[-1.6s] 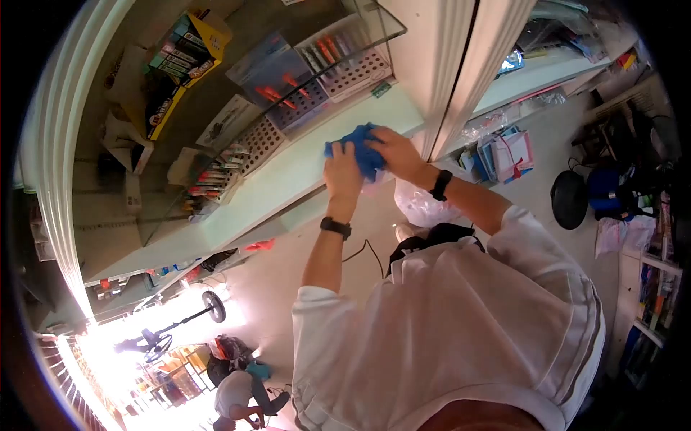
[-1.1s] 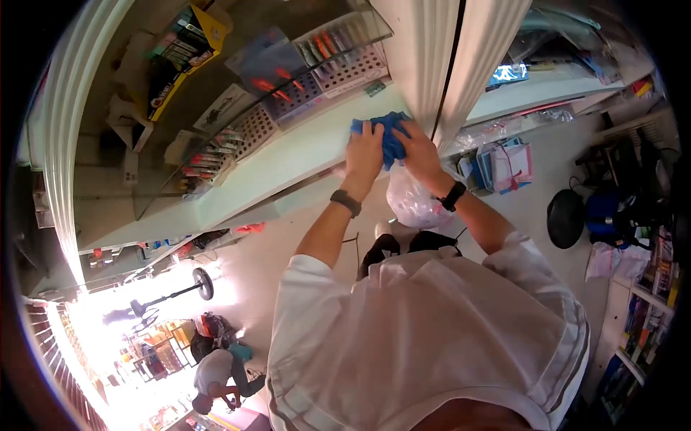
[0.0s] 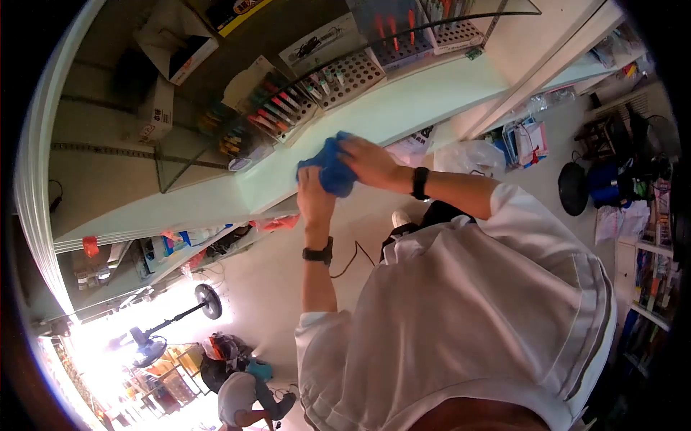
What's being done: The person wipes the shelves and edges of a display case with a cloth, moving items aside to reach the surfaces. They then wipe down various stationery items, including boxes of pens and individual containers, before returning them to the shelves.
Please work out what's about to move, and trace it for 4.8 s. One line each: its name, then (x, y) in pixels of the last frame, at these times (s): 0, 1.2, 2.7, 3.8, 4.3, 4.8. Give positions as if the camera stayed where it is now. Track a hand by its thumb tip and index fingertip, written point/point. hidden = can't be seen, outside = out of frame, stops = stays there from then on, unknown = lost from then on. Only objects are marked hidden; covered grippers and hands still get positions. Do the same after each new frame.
blue cloth: (333, 168) (336, 167) (495, 92) (459, 101) (351, 153) (252, 134)
left hand: (332, 181)/(321, 170) (334, 185)/(326, 171) (482, 105)/(489, 80) (448, 121)/(452, 99) (347, 171)/(338, 156) (273, 140)/(236, 145)
right hand: (353, 167)/(339, 154) (360, 167)/(345, 154) (507, 111)/(502, 90) (470, 114)/(466, 92) (368, 152)/(355, 137) (291, 130)/(269, 110)

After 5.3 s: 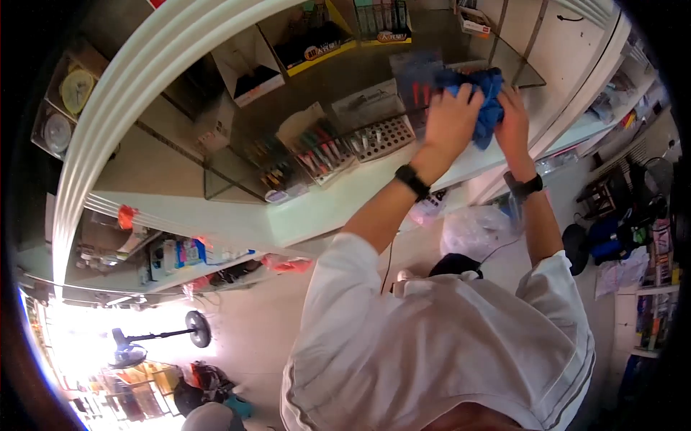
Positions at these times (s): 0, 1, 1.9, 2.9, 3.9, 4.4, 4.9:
blue cloth: (479, 101) (251, 177) (532, 84) (363, 95) (364, 98) (438, 89) (517, 93)
left hand: (466, 111)/(476, 93) (256, 188)/(235, 176) (523, 92)/(528, 75) (348, 110)/(333, 84) (349, 125)/(348, 113) (416, 86)/(408, 72) (503, 92)/(498, 74)
right hand: (498, 114)/(495, 88) (279, 183)/(264, 170) (541, 91)/(540, 81) (391, 99)/(380, 77) (374, 95)/(362, 82) (441, 86)/(423, 69) (526, 99)/(520, 78)

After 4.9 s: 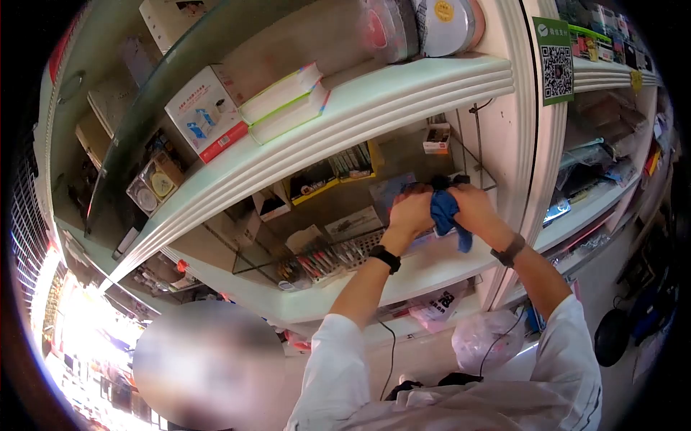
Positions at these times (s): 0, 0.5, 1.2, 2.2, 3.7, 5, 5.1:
blue cloth: (446, 208) (452, 277) (342, 302) (323, 307) (259, 326) (220, 303) (219, 303)
left hand: (430, 211)/(426, 195) (446, 284)/(442, 270) (339, 310)/(333, 302) (320, 316)/(315, 308) (256, 331)/(252, 322) (222, 311)/(216, 299) (222, 311)/(217, 299)
right hand: (457, 211)/(448, 192) (464, 286)/(454, 264) (351, 309)/(342, 296) (334, 316)/(323, 302) (267, 328)/(259, 318) (221, 305)/(220, 296) (220, 305)/(219, 295)

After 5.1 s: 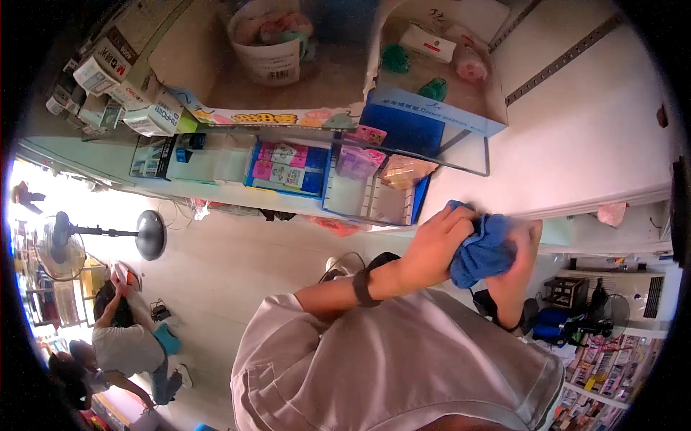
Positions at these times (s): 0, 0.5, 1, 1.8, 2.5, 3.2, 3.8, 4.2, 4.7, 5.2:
blue cloth: (482, 247) (470, 246) (421, 200) (272, 170) (144, 167) (154, 158) (108, 158) (98, 160) (142, 216) (174, 206)
left hand: (468, 258)/(471, 232) (461, 252)/(459, 227) (415, 193)/(396, 171) (269, 160)/(264, 139) (147, 159)/(142, 144) (151, 154)/(152, 136) (109, 149)/(106, 140) (103, 154)/(105, 145) (136, 216)/(135, 199) (166, 207)/(170, 193)
right hand: (481, 249)/(504, 236) (466, 244)/(492, 231) (429, 234)/(445, 195) (282, 198)/(280, 161) (151, 184)/(134, 156) (166, 183)/(154, 150) (115, 176)/(107, 154) (97, 175)/(93, 158) (151, 230)/(146, 207) (178, 217)/(178, 199)

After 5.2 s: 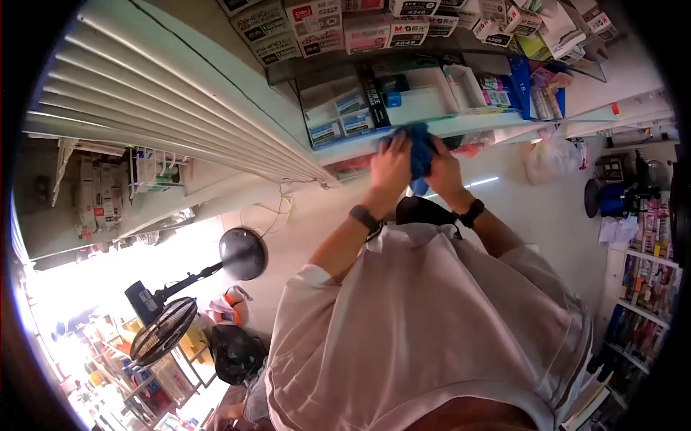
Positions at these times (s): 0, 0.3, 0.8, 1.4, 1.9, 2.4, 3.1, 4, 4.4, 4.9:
blue cloth: (417, 152) (445, 144) (421, 149) (514, 131) (496, 143) (437, 174) (280, 162) (247, 208) (186, 213) (149, 222)
left hand: (403, 158)/(408, 139) (432, 150)/(435, 133) (410, 156)/(409, 136) (505, 140)/(508, 123) (490, 146)/(494, 127) (426, 178)/(423, 157) (280, 168)/(244, 156) (242, 221)/(230, 204) (182, 221)/(171, 210) (139, 223)/(137, 214)
right hand: (421, 164)/(421, 143) (444, 156)/(447, 138) (428, 164)/(430, 152) (514, 140)/(515, 131) (495, 150)/(496, 136) (446, 181)/(441, 159) (308, 174)/(290, 139) (263, 218)/(253, 196) (208, 223)/(193, 209) (153, 221)/(152, 218)

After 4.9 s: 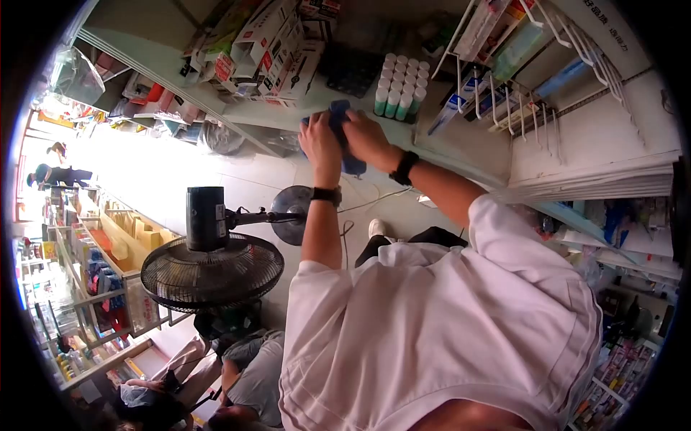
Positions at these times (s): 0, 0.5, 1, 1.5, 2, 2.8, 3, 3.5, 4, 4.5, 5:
blue cloth: (341, 133) (353, 139) (324, 129) (273, 115) (245, 114) (303, 126) (362, 140) (328, 124) (341, 115) (338, 103) (379, 133)
left hand: (327, 123)/(329, 112) (343, 133)/(347, 128) (315, 126)/(306, 118) (266, 120)/(257, 111) (243, 113)/(236, 107) (312, 127)/(293, 119) (367, 144)/(352, 129) (316, 126)/(321, 118) (337, 123)/(338, 103) (338, 107)/(333, 91) (376, 136)/(375, 120)
right hand: (348, 136)/(348, 131) (366, 148)/(363, 141) (338, 146)/(328, 125) (285, 139)/(271, 120) (254, 126)/(249, 116) (320, 143)/(314, 133) (383, 160)/(376, 149) (344, 152)/(331, 124) (357, 129)/(352, 120) (353, 120)/(351, 112) (385, 150)/(387, 138)

